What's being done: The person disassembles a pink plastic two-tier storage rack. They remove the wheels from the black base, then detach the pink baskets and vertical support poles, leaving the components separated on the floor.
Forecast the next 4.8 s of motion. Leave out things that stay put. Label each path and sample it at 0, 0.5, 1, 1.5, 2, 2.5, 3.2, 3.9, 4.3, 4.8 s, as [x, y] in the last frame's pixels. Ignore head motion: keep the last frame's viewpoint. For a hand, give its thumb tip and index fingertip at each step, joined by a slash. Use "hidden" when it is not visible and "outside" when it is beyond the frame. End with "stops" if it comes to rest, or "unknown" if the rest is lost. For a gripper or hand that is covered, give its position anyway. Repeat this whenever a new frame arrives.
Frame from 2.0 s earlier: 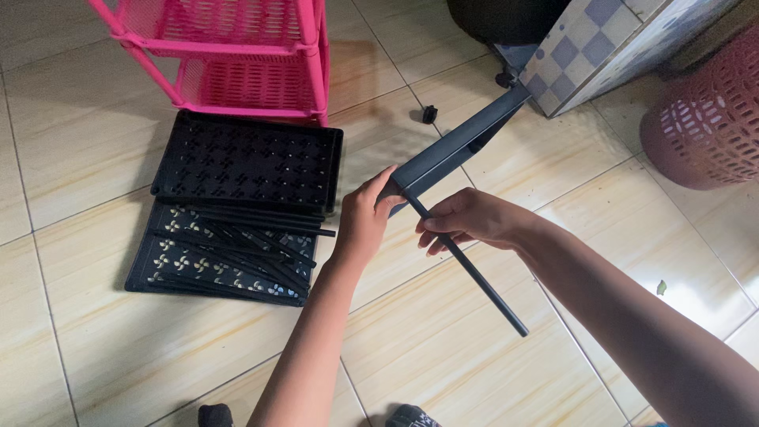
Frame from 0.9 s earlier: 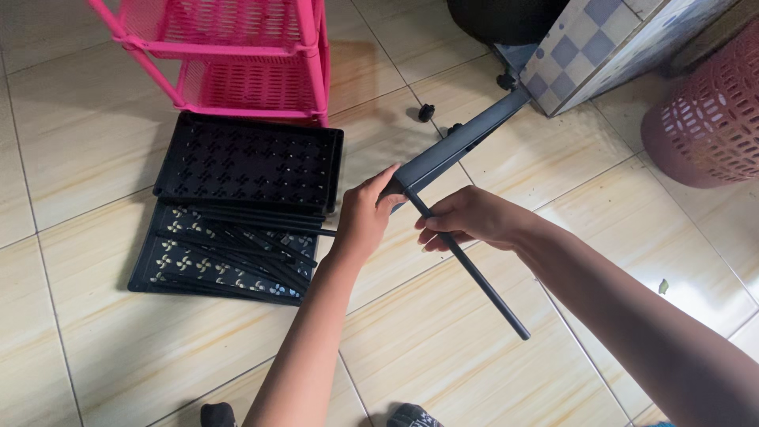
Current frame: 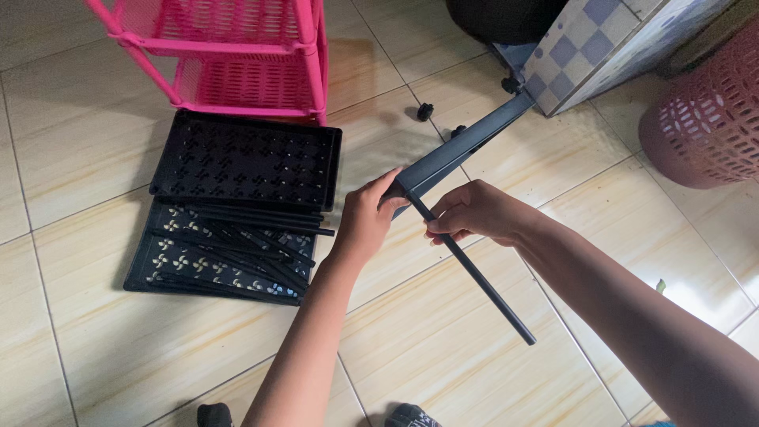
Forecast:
black perforated base tray: [460, 145] [461, 141] [459, 139] [464, 141] [469, 146] [464, 147] [454, 186] [460, 214] [461, 244] [440, 263]
black support rod: [472, 269] [474, 264] [492, 256] [489, 262] [485, 268] [452, 273] [350, 180] hidden hidden hidden
black caster wheel: [511, 84] [509, 80] [499, 70] [505, 75] [513, 83] [505, 78] [524, 105] [550, 157] [552, 208] [514, 239]
black caster wheel: [458, 132] [459, 131] [460, 130] [461, 128] [463, 133] hidden hidden [469, 138] [475, 156] [463, 177]
left hand: [404, 198]/[401, 165] [402, 196]/[399, 163] [406, 196]/[399, 165] [407, 201]/[405, 169] [409, 204]/[406, 173] [409, 205]/[403, 175] [423, 236]/[419, 203] [432, 279]/[438, 253] [439, 333]/[446, 310] [422, 255]/[400, 230]
right hand: [431, 226]/[432, 225] [428, 211]/[415, 218] [425, 205]/[416, 210] [424, 216]/[431, 211] [435, 200]/[423, 205] [427, 236]/[431, 225] [407, 89]/[398, 100] [443, 168]/[438, 160] [538, 187]/[546, 202] [512, 245]/[508, 240]

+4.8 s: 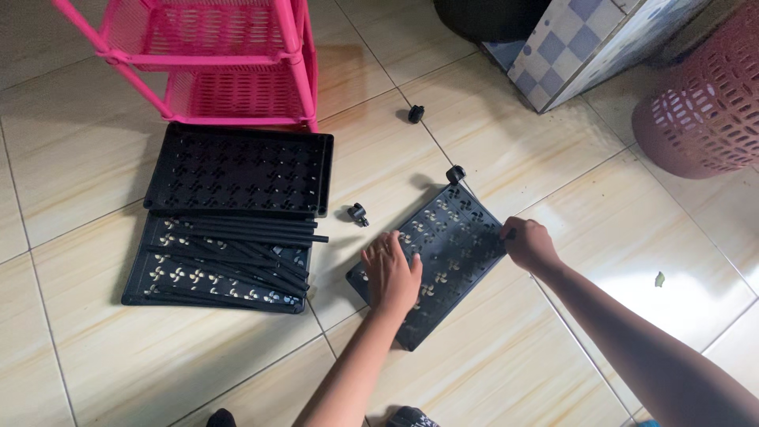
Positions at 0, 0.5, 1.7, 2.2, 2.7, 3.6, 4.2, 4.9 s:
black perforated base tray: [436, 261] [441, 305] [467, 171] [468, 174] [470, 177] [461, 175] [463, 177] [470, 181]
black caster wheel: [510, 234] [506, 242] [487, 217] [502, 223] [505, 227] [489, 233] [496, 234] [518, 226]
black caster wheel: [455, 174] [432, 202] [525, 123] [519, 127] [521, 128] [513, 124] [515, 126] [521, 130]
left hand: [417, 254]/[394, 230] [427, 280]/[393, 254] [468, 207]/[437, 190] [477, 222]/[447, 200] [480, 229]/[452, 204] [468, 228]/[442, 205] [470, 227]/[447, 206] [478, 229]/[458, 212]
right hand: [508, 240]/[504, 235] [500, 253]/[503, 241] [473, 232]/[476, 201] [477, 230]/[485, 211] [487, 234]/[489, 218] [502, 218]/[491, 219] [484, 227]/[478, 218] [493, 241]/[493, 228]

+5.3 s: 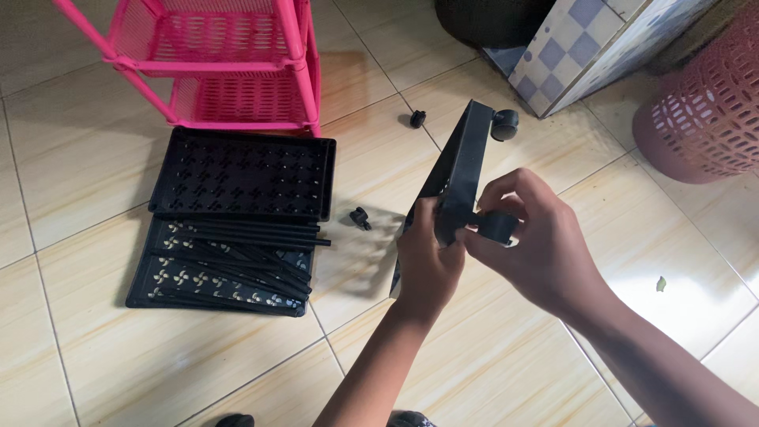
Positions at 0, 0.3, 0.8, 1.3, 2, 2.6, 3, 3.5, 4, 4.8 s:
black perforated base tray: [458, 176] [453, 174] [451, 169] [451, 168] [441, 162] [447, 167] [447, 167] [448, 167] [442, 164] [453, 220]
black caster wheel: [496, 225] [491, 228] [481, 235] [483, 215] [469, 213] [476, 222] [476, 229] [481, 219] [479, 215] [509, 212]
black caster wheel: [504, 125] [500, 123] [497, 116] [496, 116] [485, 111] [492, 116] [493, 113] [495, 114] [487, 109] [503, 148]
left hand: [461, 228]/[448, 200] [472, 224]/[444, 203] [463, 219]/[441, 200] [450, 222]/[439, 200] [448, 212]/[428, 194] [455, 216]/[438, 192] [457, 226]/[438, 198] [455, 220]/[438, 197] [454, 215]/[438, 195] [478, 305]/[459, 243]
right hand: [467, 236]/[482, 213] [466, 215]/[468, 214] [464, 198]/[462, 207] [455, 231]/[471, 211] [479, 206]/[468, 198] [460, 203]/[463, 194] [462, 217]/[457, 218] [462, 235]/[468, 205] [461, 220]/[456, 217] [484, 180]/[487, 193]

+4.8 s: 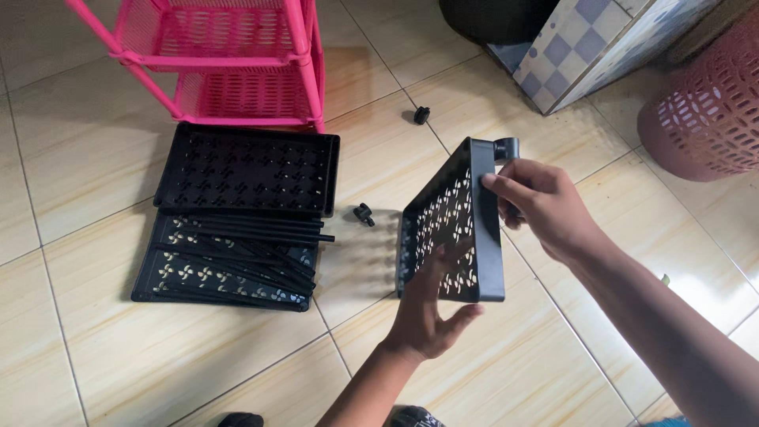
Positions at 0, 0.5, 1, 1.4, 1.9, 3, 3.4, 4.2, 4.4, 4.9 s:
black perforated base tray: [457, 222] [428, 233] [451, 194] [421, 189] [412, 180] [431, 283] stops
black caster wheel: [421, 115] [421, 115] [421, 115] [421, 115] [421, 115] [421, 115] [421, 115] [350, 114] [308, 116] hidden
black caster wheel: [363, 213] [363, 213] [363, 213] [363, 213] [363, 213] [359, 216] [378, 150] [346, 174] stops
black caster wheel: [512, 213] [469, 254] [532, 245] hidden hidden hidden hidden hidden hidden hidden
black caster wheel: [506, 149] [488, 186] [487, 244] [464, 282] [456, 279] hidden hidden hidden hidden hidden
left hand: [482, 307]/[463, 245] [460, 229]/[433, 207] [445, 271]/[434, 240] [432, 272]/[421, 264] [409, 253]/[402, 253] [399, 351]/[400, 344] [385, 241]/[378, 243] [310, 179]/[310, 179] [264, 199]/[270, 201] [206, 251]/[213, 255]
right hand: [488, 181]/[490, 195] [443, 260]/[445, 262] [508, 204]/[482, 214] [433, 269]/[432, 274] [438, 290]/[446, 276] [355, 233]/[365, 207] [376, 164]/[387, 149] [354, 119]/[355, 125] [308, 129]/[312, 141] [301, 212]/[299, 205]

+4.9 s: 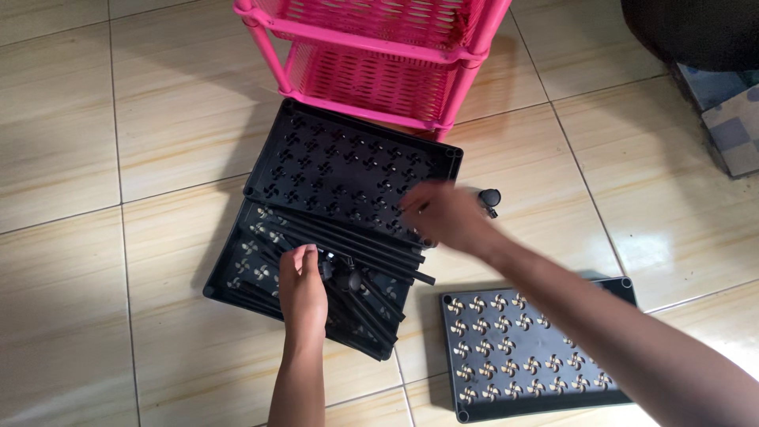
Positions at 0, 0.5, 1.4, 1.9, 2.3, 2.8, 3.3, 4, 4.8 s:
black perforated base tray: [536, 349] [536, 349] [639, 213] [402, 202] [345, 173] [358, 165] [351, 165] [526, 234] [594, 215]
black caster wheel: [489, 200] [430, 222] hidden hidden hidden hidden hidden hidden hidden
black perforated tray: [352, 172] [352, 172] [352, 172] [352, 172] [355, 172] [359, 171] [352, 171] [490, 188] [585, 151]
black perforated tray with rods: [315, 279] [315, 279] [315, 279] [315, 279] [315, 279] [315, 279] [310, 279] [357, 297] [492, 245]
left hand: [309, 245]/[311, 246] [328, 239]/[327, 233] [401, 266]/[396, 257] [303, 246]/[326, 229] [353, 209]/[348, 211] [293, 261]/[253, 260] [256, 294]/[236, 293] [293, 283]/[267, 265] [441, 221]/[423, 197]
right hand: [414, 224]/[410, 212] [437, 234]/[429, 214] [620, 305]/[629, 291] [517, 291]/[487, 274] [456, 200]/[437, 190] [441, 204]/[461, 182] [436, 186]/[442, 169] [611, 271]/[603, 277] [656, 291]/[648, 312]

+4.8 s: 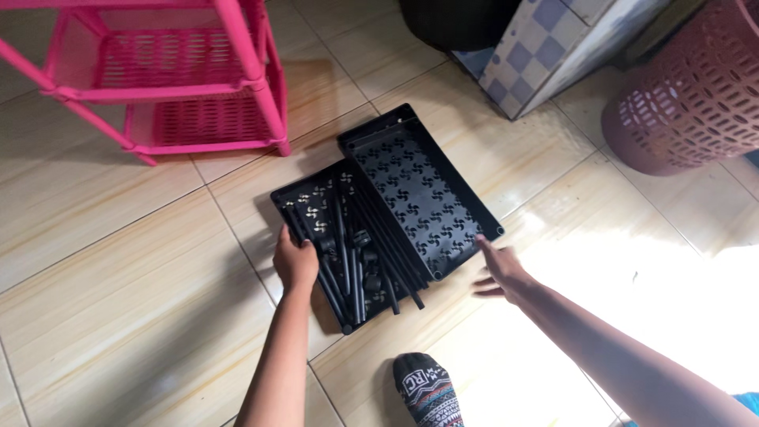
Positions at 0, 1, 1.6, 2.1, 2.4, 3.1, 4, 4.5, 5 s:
black perforated base tray: [423, 196] [424, 199] [460, 264] stops
black perforated tray with rods: [350, 247] [317, 261] [448, 161] [442, 171] [208, 228] stops
pink plastic storage rack: [172, 77] [172, 77] [172, 77] [172, 77] [172, 77] [143, 72] [181, 139] [192, 164] [189, 159]
left hand: [305, 240]/[284, 225] [281, 311]/[262, 302] [388, 199]/[376, 195] [409, 206]/[391, 197] [326, 152]/[297, 125] [156, 49]/[171, 42] outside outside/[7, 218] outside
right hand: [479, 240]/[489, 259] [482, 252]/[466, 242] [478, 177]/[469, 162] [479, 187]/[484, 177] [479, 181]/[491, 173] [265, 94]/[311, 21] [239, 87]/[245, 101] [250, 90]/[253, 107] [251, 80]/[252, 101]

